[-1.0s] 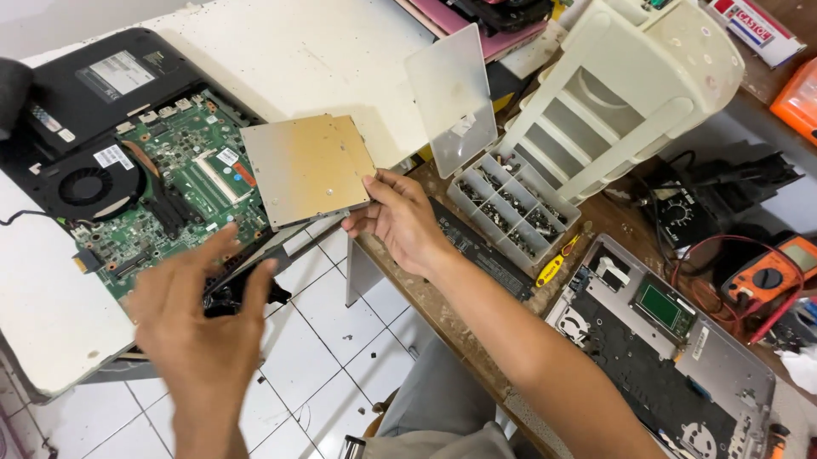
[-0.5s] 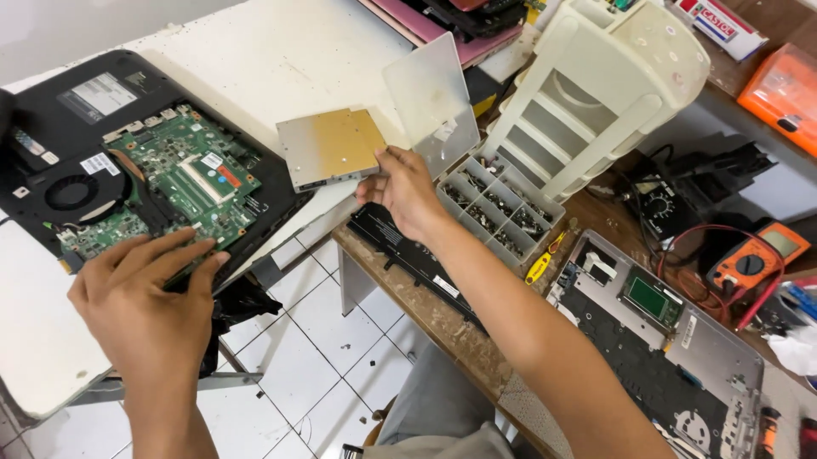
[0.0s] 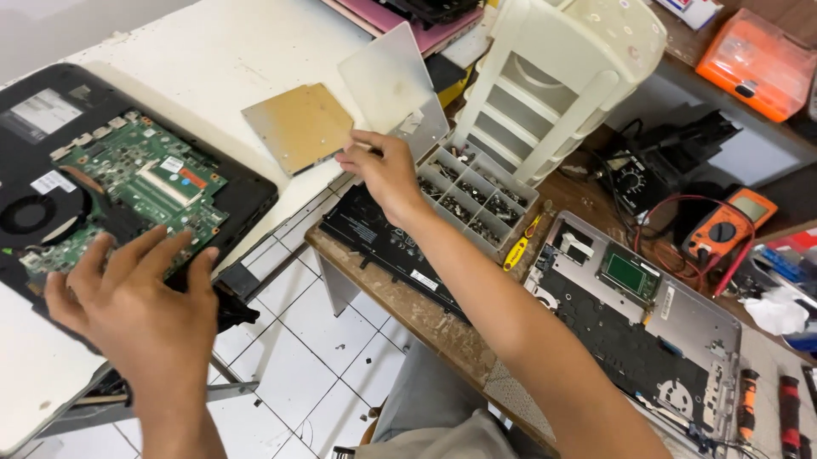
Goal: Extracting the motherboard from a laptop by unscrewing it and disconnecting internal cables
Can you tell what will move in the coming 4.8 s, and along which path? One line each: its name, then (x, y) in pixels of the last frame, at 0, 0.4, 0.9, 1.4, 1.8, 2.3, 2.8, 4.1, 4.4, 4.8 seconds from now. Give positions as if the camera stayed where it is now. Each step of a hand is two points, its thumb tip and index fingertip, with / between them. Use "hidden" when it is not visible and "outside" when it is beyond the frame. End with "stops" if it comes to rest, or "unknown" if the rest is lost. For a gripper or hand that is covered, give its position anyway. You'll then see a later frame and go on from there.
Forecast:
thin silver sheet with black tape: hidden hidden hidden hidden outside outside outside outside (561, 299) (311, 161)
left hand: (206, 253)/(182, 237) (505, 298)/(510, 300) outside outside outside outside outside outside (524, 293)/(530, 279) (302, 171)/(299, 161)
right hand: (346, 149)/(351, 131) (507, 260)/(484, 252) outside outside outside outside outside outside outside/(775, 447) (723, 405)/(703, 381)

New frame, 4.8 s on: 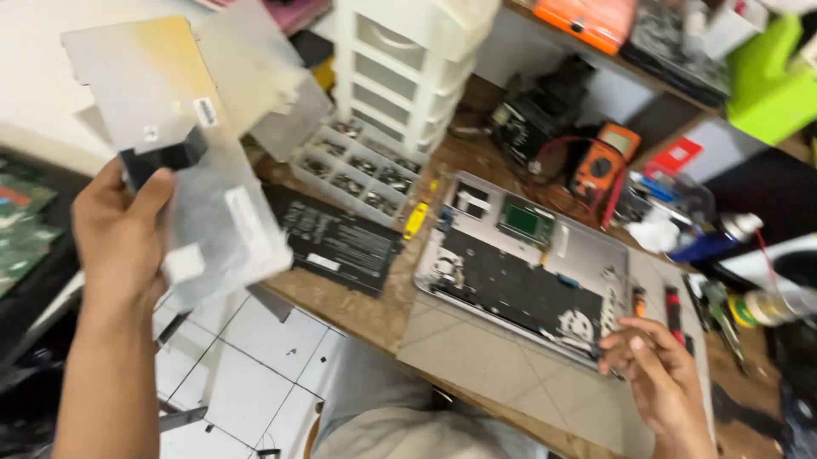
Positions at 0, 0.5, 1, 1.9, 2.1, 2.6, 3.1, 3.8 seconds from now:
thin silver sheet with black tape: (179, 159) (125, 114) (82, 112) hidden hidden hidden hidden hidden
small green port circuit board: (728, 334) hidden hidden (719, 324) (715, 331) (628, 313) (591, 273) (589, 281)
left hand: (172, 172)/(169, 161) (154, 135)/(97, 108) (288, 165)/(264, 135) (619, 310)/(630, 317) (613, 309)/(621, 315) (630, 306)/(643, 275) (579, 240)/(588, 236) (588, 262)/(592, 250)

